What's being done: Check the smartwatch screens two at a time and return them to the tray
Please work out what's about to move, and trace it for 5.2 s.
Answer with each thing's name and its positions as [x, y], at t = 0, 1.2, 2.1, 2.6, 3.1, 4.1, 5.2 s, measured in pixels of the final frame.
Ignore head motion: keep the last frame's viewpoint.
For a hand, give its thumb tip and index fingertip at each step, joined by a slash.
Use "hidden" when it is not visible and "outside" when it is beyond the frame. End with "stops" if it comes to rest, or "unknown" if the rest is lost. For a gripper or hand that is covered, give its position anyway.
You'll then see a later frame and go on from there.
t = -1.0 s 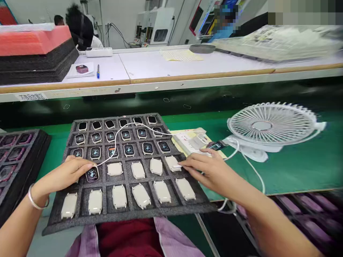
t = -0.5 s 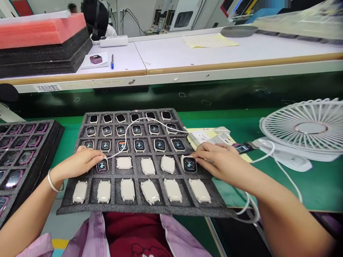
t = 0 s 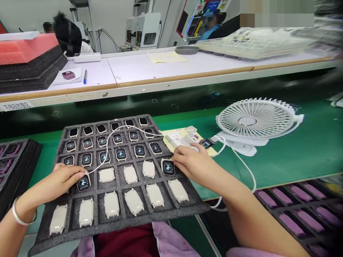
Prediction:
white charging cable: [118, 128] [114, 133] [116, 126] [117, 130] [119, 140] [123, 136] [120, 130]
white charging cable: [248, 170] [239, 173] [242, 173] [237, 166] [237, 166] [233, 172] [229, 173]
cream smartwatch: [148, 169] [148, 169] [155, 174] [150, 170] [151, 171] [147, 171] [147, 171]
left hand: [84, 173]/[87, 175] [83, 168]/[81, 170] [113, 181]/[104, 178] [96, 173]/[101, 173] [93, 175]/[107, 181] [103, 180]/[113, 176] [109, 173]/[113, 169]
right hand: [174, 158]/[174, 165] [173, 155]/[174, 161] [159, 164]/[155, 171] [155, 159]/[152, 165] [156, 159]/[152, 164] [150, 164]/[150, 171] [134, 165]/[133, 172]

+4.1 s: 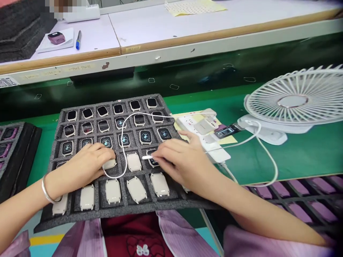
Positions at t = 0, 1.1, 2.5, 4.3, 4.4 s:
white charging cable: [126, 120] [123, 113] [116, 153] [115, 133] [115, 132]
white charging cable: [273, 168] [262, 167] [225, 162] [279, 180] [284, 179]
cream smartwatch: [134, 162] [130, 165] [127, 163] stops
left hand: [104, 167]/[115, 163] [110, 161]/[115, 155] [51, 201]/[52, 201] unknown
right hand: [157, 153]/[156, 159] [138, 152]/[136, 159] [159, 155]/[156, 157] [195, 171]/[191, 176] [195, 171]/[192, 177]

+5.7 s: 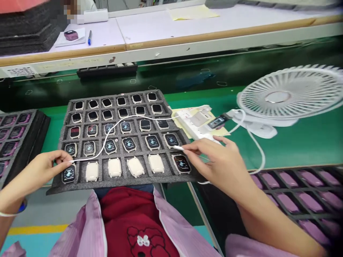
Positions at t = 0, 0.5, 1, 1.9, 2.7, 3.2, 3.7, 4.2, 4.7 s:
white charging cable: [118, 122] [122, 122] [121, 113] [122, 115] [121, 117] [124, 117] [124, 110] stops
white charging cable: [262, 156] [255, 154] [257, 155] [255, 154] [252, 155] stops
cream smartwatch: [92, 171] [92, 171] [89, 161] [91, 173] [91, 174] hidden hidden hidden hidden
cream smartwatch: [115, 167] [115, 167] [115, 167] [115, 167] [115, 167] [115, 169] [112, 158] [113, 171] [113, 171]
left hand: [73, 163]/[70, 165] [94, 177]/[93, 176] [88, 161]/[91, 156] [92, 166]/[97, 166] [94, 164]/[96, 168] [113, 170]/[112, 171] [113, 159]/[113, 158] [116, 163]/[114, 172] [115, 163]/[111, 173]
right hand: [185, 151]/[181, 154] [172, 167]/[163, 169] [168, 154]/[163, 160] [165, 153]/[167, 162] [151, 165]/[144, 171] [147, 157]/[145, 162] [147, 159]/[144, 163] [146, 159]/[143, 165] [145, 160]/[144, 166]

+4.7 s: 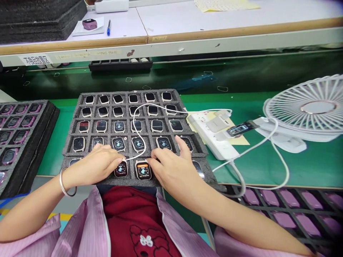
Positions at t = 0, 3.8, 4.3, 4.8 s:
white charging cable: [137, 109] [275, 137] stops
white charging cable: [286, 168] [289, 145] stops
cream smartwatch: [121, 169] hidden [122, 96] [122, 96]
cream smartwatch: [143, 170] hidden [109, 93] [109, 93]
right hand: [155, 161]/[153, 167] [318, 113]/[309, 106] [179, 78]/[172, 84] [171, 91]/[162, 99]

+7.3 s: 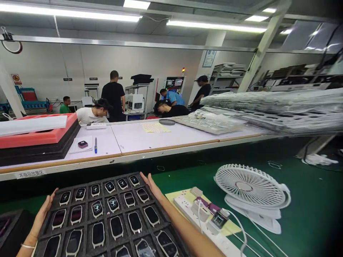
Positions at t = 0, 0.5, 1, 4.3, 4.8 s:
gray foam watch tray: [107, 228] [115, 254] [117, 255] [116, 248] outside
left hand: [50, 190]/[58, 188] [52, 201]/[61, 196] [47, 210]/[56, 204] [41, 214]/[55, 207] [53, 206]/[60, 204]
right hand: [148, 171]/[138, 170] [164, 180]/[147, 178] [161, 184]/[148, 180] unknown

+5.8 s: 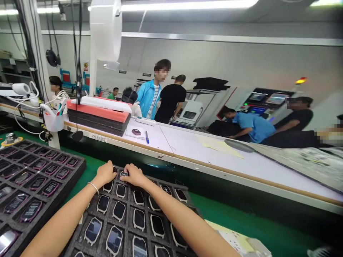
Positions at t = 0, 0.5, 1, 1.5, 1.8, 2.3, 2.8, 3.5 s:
cream smartwatch: [124, 175] [154, 183] [155, 187] [158, 186] [160, 186] [160, 188] stops
cream smartwatch: [114, 170] [147, 169] [142, 181] [142, 182] [140, 179] [141, 181] [142, 183] [143, 183]
left hand: [115, 174]/[113, 169] [154, 172]/[150, 171] [147, 185]/[146, 178] [146, 187]/[144, 177] [144, 184]/[143, 174] [146, 185]/[145, 177] [148, 188]/[147, 179] [150, 188]/[147, 179]
right hand: [122, 179]/[126, 175] [153, 176]/[149, 179] [160, 187]/[150, 179] [163, 190]/[154, 177] [164, 190]/[156, 177] [166, 192]/[155, 178] stops

